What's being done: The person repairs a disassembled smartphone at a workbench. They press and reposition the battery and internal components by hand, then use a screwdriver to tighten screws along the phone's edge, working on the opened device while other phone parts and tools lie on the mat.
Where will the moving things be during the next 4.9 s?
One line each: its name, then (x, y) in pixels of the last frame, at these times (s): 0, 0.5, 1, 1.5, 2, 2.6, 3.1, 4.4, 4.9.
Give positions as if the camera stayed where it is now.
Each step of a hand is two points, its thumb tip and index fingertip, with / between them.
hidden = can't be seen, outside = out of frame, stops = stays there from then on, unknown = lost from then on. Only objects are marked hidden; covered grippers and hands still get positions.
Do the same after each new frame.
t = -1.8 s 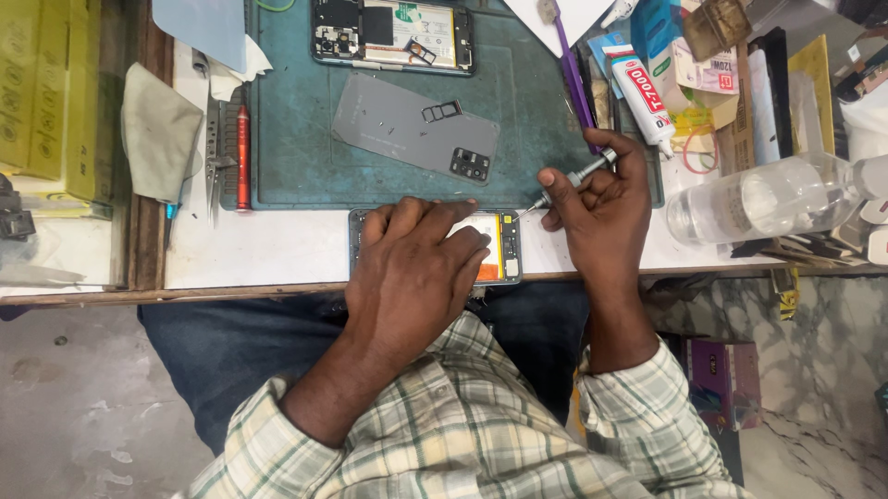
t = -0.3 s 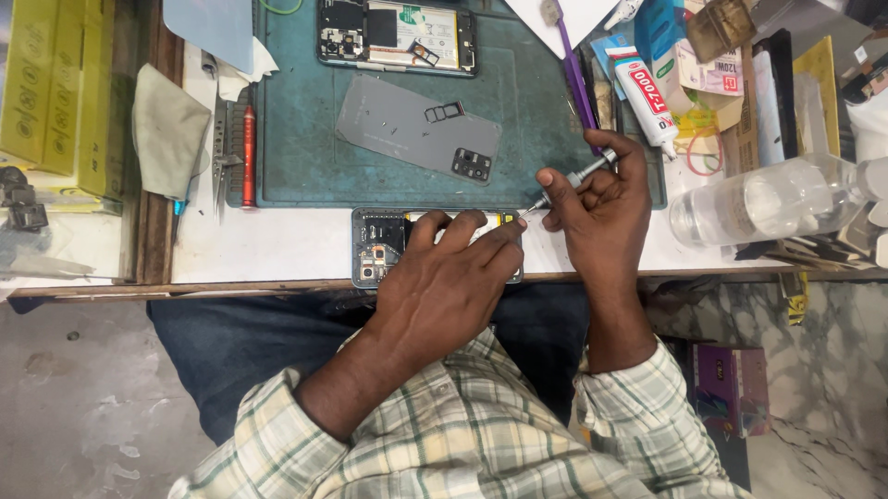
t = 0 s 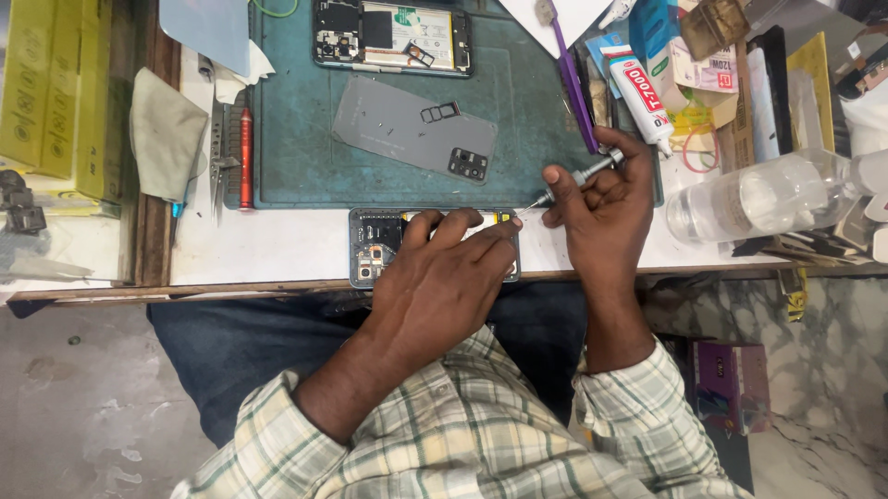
silver precision screwdriver: (577, 179) (586, 181) (587, 182) (596, 173) (588, 186) (574, 190) stops
left hand: (503, 269)/(508, 246) (501, 270)/(501, 249) (502, 273)/(498, 255) stops
right hand: (550, 171)/(597, 134) (566, 167)/(617, 133) (565, 170)/(620, 134) (587, 166)/(642, 123) (562, 191)/(636, 143) (547, 194)/(612, 140) (545, 193)/(607, 138) (542, 197)/(616, 144) (537, 199)/(610, 142)

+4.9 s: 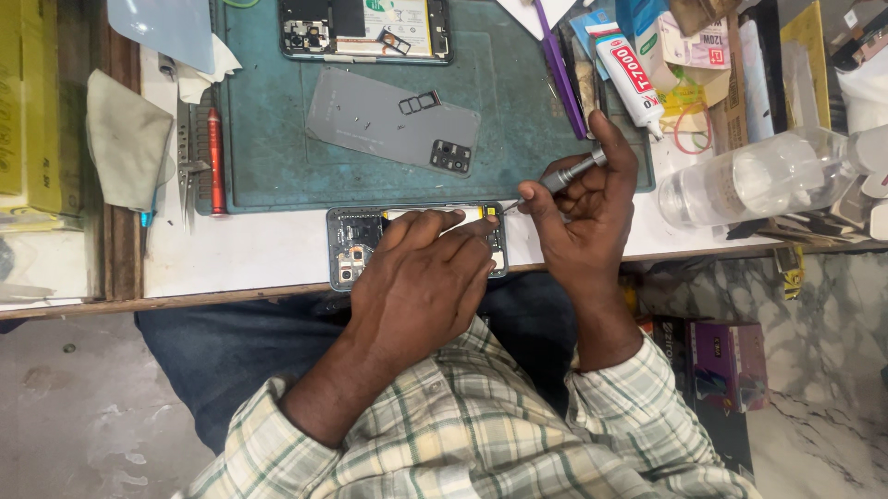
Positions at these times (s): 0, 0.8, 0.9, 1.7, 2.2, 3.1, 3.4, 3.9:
silver precision screwdriver: (559, 179) (557, 180) (557, 180) (529, 200) (522, 199) hidden hidden hidden
opened smartphone with white and orange battery: (416, 245) (418, 245) (417, 245) (418, 244) (417, 242) (369, 209) (368, 191) (392, 207)
left hand: (489, 266)/(481, 249) (490, 265)/(481, 251) (488, 265)/(481, 249) (488, 264)/(481, 246) (488, 263)/(486, 236) (461, 231)/(463, 206) (456, 223)/(459, 195) (444, 236)/(446, 216)
right hand: (525, 187)/(598, 125) (522, 190)/(595, 128) (521, 189)/(594, 127) (511, 211)/(533, 154) (507, 202)/(528, 150) unknown

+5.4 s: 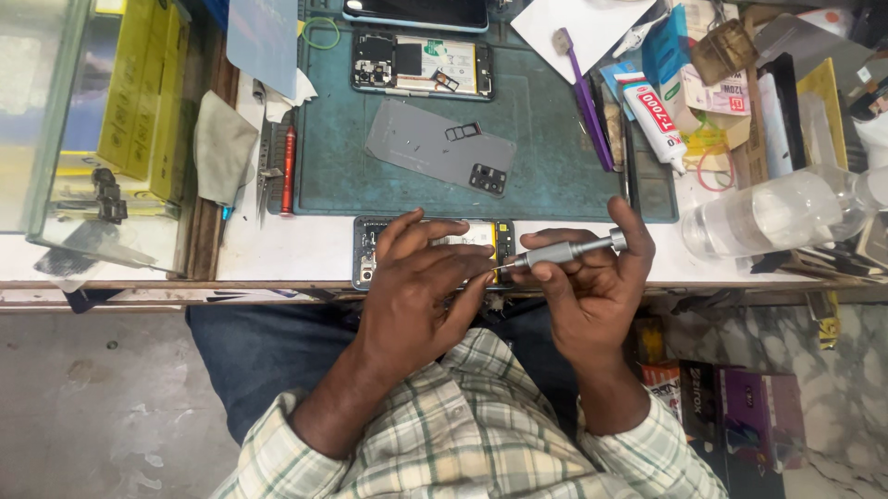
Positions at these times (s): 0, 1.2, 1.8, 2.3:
silver precision screwdriver: (562, 252) (561, 226) (535, 239) (547, 225)
left hand: (487, 277)/(490, 264) (466, 293)/(434, 238) stops
right hand: (545, 263)/(619, 198) (541, 236)/(608, 176) (535, 255)/(550, 201) (538, 240)/(556, 189)

